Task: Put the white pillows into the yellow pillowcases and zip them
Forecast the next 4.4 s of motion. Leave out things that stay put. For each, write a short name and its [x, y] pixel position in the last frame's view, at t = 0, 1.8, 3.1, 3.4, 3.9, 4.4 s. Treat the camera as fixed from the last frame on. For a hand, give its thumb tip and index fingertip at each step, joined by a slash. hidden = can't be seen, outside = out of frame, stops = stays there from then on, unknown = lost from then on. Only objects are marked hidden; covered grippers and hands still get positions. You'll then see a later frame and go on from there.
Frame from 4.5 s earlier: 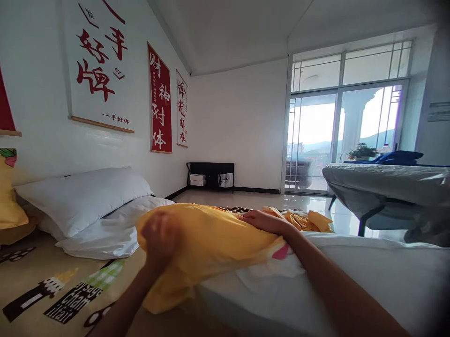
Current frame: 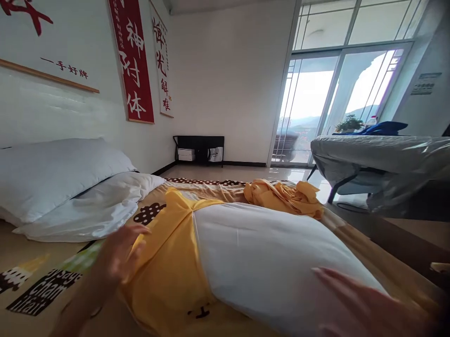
white pillow: hidden [297, 258] [275, 257] [270, 268] [266, 269] [305, 308]
yellow pillowcase: [169, 267] [158, 263] [176, 267] [172, 268] [161, 260] [144, 236]
left hand: [153, 248]/[156, 239] [207, 289]/[211, 284] [214, 231]/[213, 236] [203, 218]/[203, 211] [191, 210]/[196, 205] [238, 191]/[236, 194]

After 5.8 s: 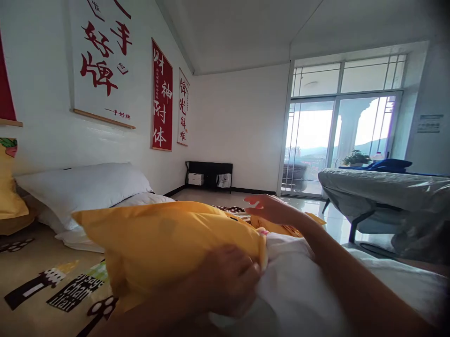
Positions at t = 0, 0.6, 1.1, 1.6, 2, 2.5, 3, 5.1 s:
white pillow: [288, 281] [297, 297] [288, 277] [272, 271] [276, 276] [279, 277] [292, 311] [279, 283]
yellow pillowcase: [176, 248] [181, 243] [187, 223] [191, 221] [188, 222] [191, 222] [182, 256] [184, 257]
left hand: [254, 281]/[252, 280] [252, 268]/[253, 264] [232, 225]/[238, 221] [226, 235]/[231, 236] [217, 236]/[221, 239] [237, 215]/[233, 214] [237, 252]/[238, 246] unknown
right hand: [243, 209]/[242, 204] [239, 194]/[245, 206] [245, 196]/[243, 199] [244, 197]/[246, 205] [261, 229]/[264, 216] [322, 266]/[322, 260] unknown

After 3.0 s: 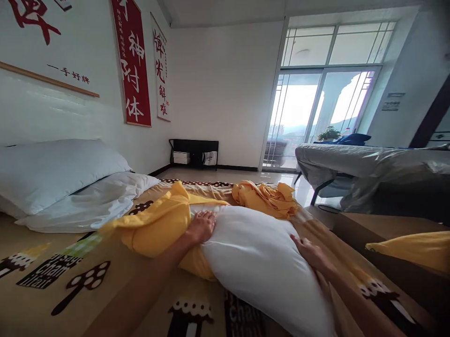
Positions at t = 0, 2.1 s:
white pillow: [257, 257] [248, 239]

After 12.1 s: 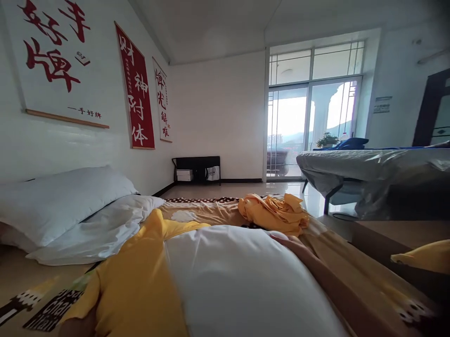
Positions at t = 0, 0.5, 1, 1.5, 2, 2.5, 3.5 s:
white pillow: [239, 279] [235, 225] [252, 262] [260, 270] [253, 283] [245, 292] [258, 249]
yellow pillowcase: hidden hidden [136, 236] [131, 238] [125, 243] [131, 246] [189, 195]
right hand: [273, 230]/[272, 234] [288, 195]/[294, 176] [331, 266]/[319, 244] [334, 290]/[335, 269] unknown

